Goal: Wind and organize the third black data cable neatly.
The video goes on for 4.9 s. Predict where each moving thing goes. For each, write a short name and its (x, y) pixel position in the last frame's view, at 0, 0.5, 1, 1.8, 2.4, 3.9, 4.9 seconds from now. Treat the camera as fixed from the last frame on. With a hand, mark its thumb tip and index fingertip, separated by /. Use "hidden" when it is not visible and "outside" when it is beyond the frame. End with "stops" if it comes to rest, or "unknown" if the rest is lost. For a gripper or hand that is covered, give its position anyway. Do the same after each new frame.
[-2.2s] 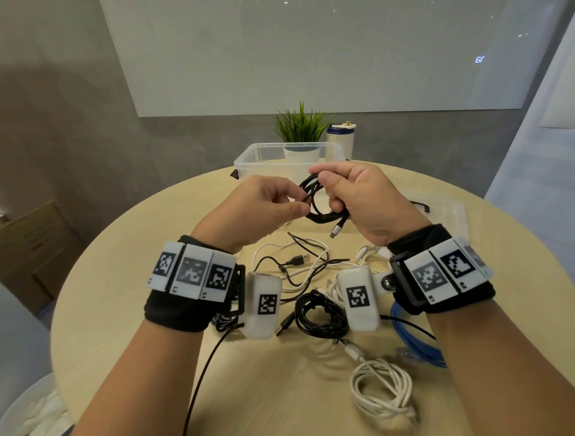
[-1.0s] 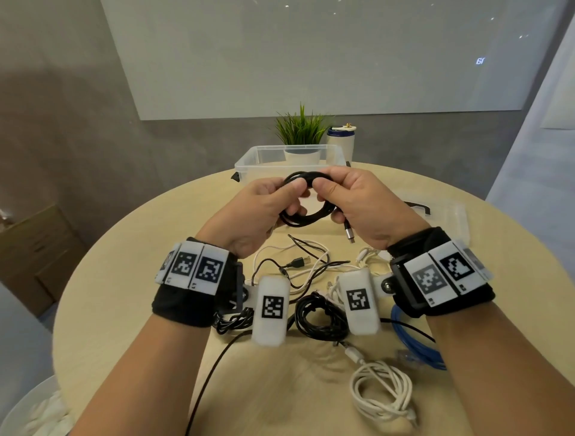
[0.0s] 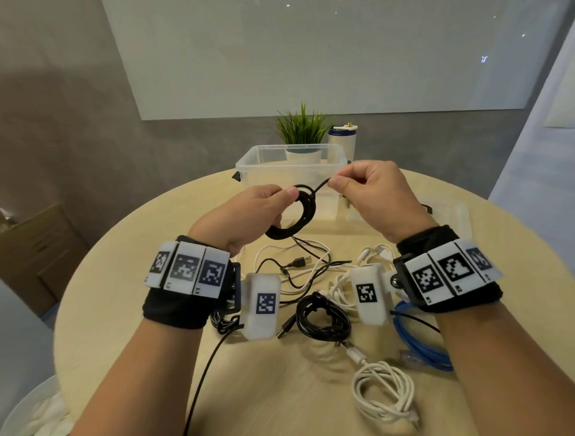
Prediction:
black cable with silver plugs: (295, 212) (302, 193) (308, 181) (309, 209) (310, 200) (308, 209) (301, 221)
left hand: (297, 185)/(297, 209) (292, 167)/(294, 196) (287, 155)/(293, 186) (304, 174)/(316, 189) (300, 190)/(314, 198) (297, 197)/(309, 180) (301, 207)/(303, 207)
right hand: (330, 177)/(327, 181) (319, 187)/(324, 181) (314, 175)/(325, 163) (309, 201)/(292, 173) (315, 191)/(306, 176) (322, 204)/(317, 192) (314, 200)/(308, 194)

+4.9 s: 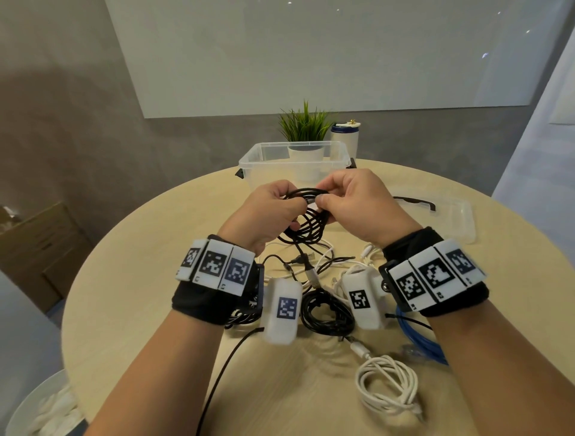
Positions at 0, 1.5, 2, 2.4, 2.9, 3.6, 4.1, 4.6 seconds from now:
black cable with silver plugs: (304, 217) (308, 203) (316, 199) (311, 210) (317, 195) (336, 194) (330, 189) (329, 192)
left hand: (304, 203)/(306, 203) (304, 172)/(307, 180) (306, 164)/(312, 192) (311, 172)/(319, 189) (309, 189)/(318, 198) (319, 199)/(314, 208) (308, 195)/(304, 200) (300, 177)/(305, 179)
right hand: (317, 196)/(311, 190) (312, 188)/(302, 184) (319, 187)/(308, 184) (315, 195)/(304, 192) (321, 198)/(317, 187) (343, 162)/(332, 171) (340, 157)/(334, 168) (338, 159)/(330, 171)

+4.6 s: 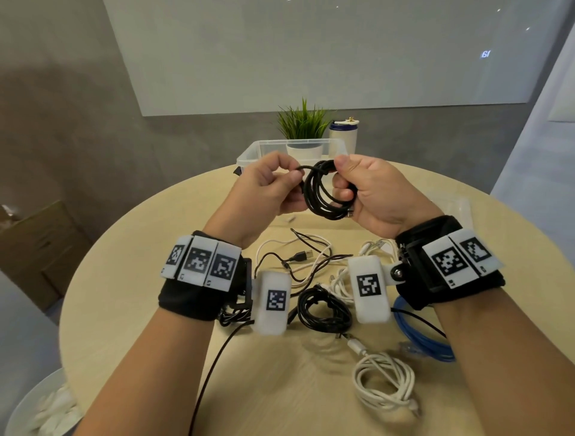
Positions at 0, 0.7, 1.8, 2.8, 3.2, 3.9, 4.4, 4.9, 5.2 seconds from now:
black cable with silver plugs: (327, 190) (334, 194) (332, 194) (316, 200) (313, 195) (311, 199) (324, 212) (358, 215) (354, 224)
left hand: (297, 175)/(302, 176) (314, 176)/(317, 180) (323, 188)/(339, 198) (305, 205)/(316, 188) (302, 185)/(313, 180) (302, 175)/(307, 198) (319, 189)/(327, 206) (340, 244)/(325, 252) (321, 242)/(314, 255)
right hand: (335, 157)/(328, 169) (334, 157)/(311, 166) (331, 151)/(316, 164) (319, 189)/(313, 172) (323, 195)/(321, 178) (324, 190)/(319, 180) (328, 195)/(326, 187) (361, 200)/(364, 199) (368, 217)/(368, 212)

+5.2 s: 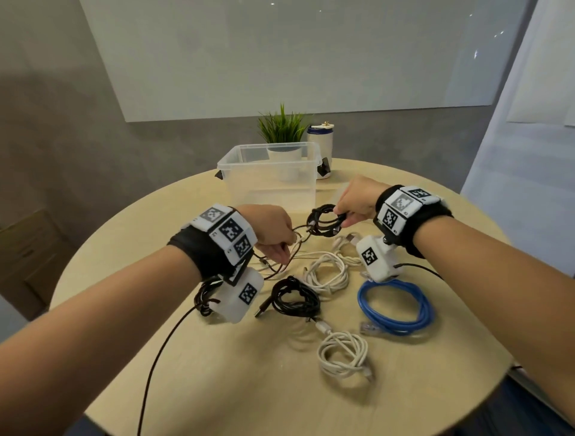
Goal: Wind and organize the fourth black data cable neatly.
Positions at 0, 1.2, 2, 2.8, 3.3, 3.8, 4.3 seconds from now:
black cable with silver plugs: (324, 220) (315, 233) stops
thin black USB cable: (287, 252) (258, 173) (272, 162) (263, 170) (257, 177) (266, 163) (266, 171)
thin uncoiled white cable: (280, 256) (259, 226) (273, 247) stops
left hand: (294, 238)/(288, 250) (278, 197)/(263, 205) (266, 166)/(265, 176) (241, 150)/(240, 154) (265, 145)/(278, 153) (263, 148)/(270, 158) (261, 141)/(260, 131)
right hand: (338, 214)/(339, 209) (280, 162)/(281, 166) (294, 142)/(291, 143) (304, 156)/(297, 162) (288, 163)/(282, 164) (303, 137)/(307, 144) (308, 131)/(298, 143)

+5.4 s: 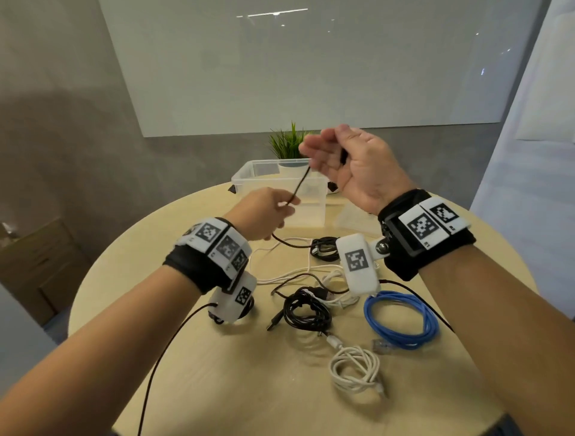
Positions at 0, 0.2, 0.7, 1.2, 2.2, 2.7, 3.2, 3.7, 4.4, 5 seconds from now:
thin black USB cable: (296, 191) (313, 197) (292, 192) (319, 169) (308, 190) (329, 169) (328, 182) (317, 191) (299, 204) (301, 200)
left hand: (292, 204)/(299, 200) (303, 216)/(305, 218) (291, 159)/(291, 168) (303, 185)/(304, 188) (294, 177)/(298, 179) (302, 218)/(305, 222) (303, 192)/(305, 200) (308, 169)/(314, 190) (289, 189)/(293, 205) (280, 205)/(279, 205)
right hand: (341, 126)/(324, 136) (352, 126)/(335, 129) (300, 168)/(313, 203) (341, 128)/(350, 157) (307, 175)/(321, 201) (348, 129)/(342, 147) (328, 157)/(319, 173) (320, 150)/(341, 181) (301, 182)/(299, 197) (305, 177)/(299, 188)

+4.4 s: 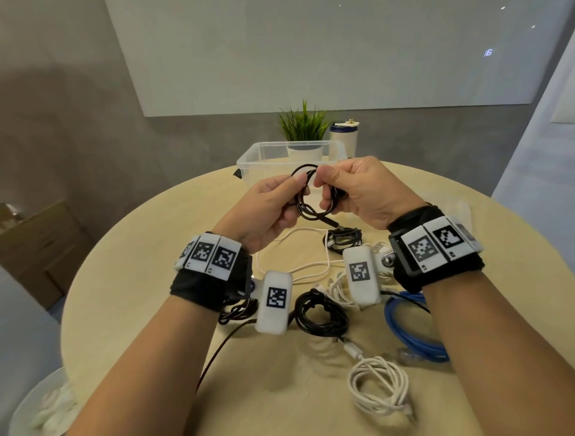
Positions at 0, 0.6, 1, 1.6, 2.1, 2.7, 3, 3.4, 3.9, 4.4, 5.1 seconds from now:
thin black USB cable: (314, 192) (316, 187) (312, 198) (315, 189) (309, 191) (315, 205) (311, 208) (311, 210) (321, 193) (323, 192) (336, 186)
left hand: (302, 174)/(307, 194) (292, 193)/(291, 193) (276, 175)/(275, 177) (298, 189)/(306, 193) (302, 184)/(305, 206) (301, 178)/(311, 207) (304, 181)/(299, 207) (304, 183)/(296, 206) (318, 207)/(304, 210) (312, 199)/(318, 216) (313, 212)/(313, 216)
right hand: (317, 167)/(314, 184) (322, 160)/(314, 174) (311, 174)/(307, 189) (323, 166)/(316, 181) (321, 169)/(313, 183) (320, 171)/(329, 194) (319, 178)/(305, 193) (324, 184)/(306, 196) (333, 158)/(332, 180) (331, 155)/(330, 175) (344, 152)/(340, 175)

